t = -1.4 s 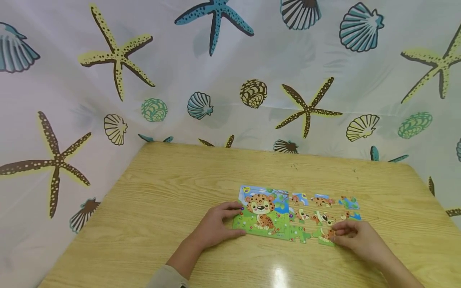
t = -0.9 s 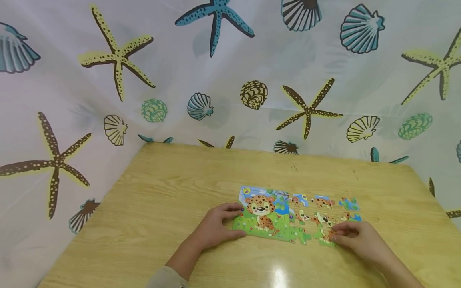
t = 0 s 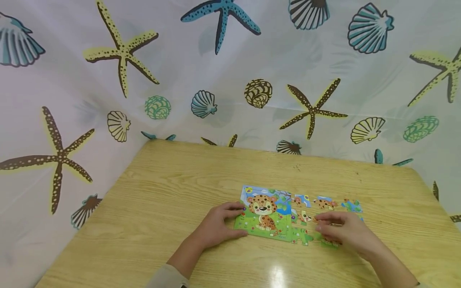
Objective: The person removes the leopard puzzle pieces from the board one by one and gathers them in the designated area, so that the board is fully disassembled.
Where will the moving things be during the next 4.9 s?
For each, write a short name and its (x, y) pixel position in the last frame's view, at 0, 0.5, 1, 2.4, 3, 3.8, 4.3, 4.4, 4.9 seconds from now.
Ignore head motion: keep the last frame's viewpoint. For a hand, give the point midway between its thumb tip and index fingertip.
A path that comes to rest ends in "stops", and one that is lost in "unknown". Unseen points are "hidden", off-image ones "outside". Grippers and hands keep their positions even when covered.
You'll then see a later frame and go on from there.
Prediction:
green corner puzzle piece: (283, 231) (283, 231) (283, 231) (284, 231) (284, 229) (289, 224) (299, 226) (303, 226) (317, 229)
right hand: (294, 213) (281, 210) (267, 209) (262, 211) (264, 210) (274, 210) (283, 212) (286, 213) (299, 216)

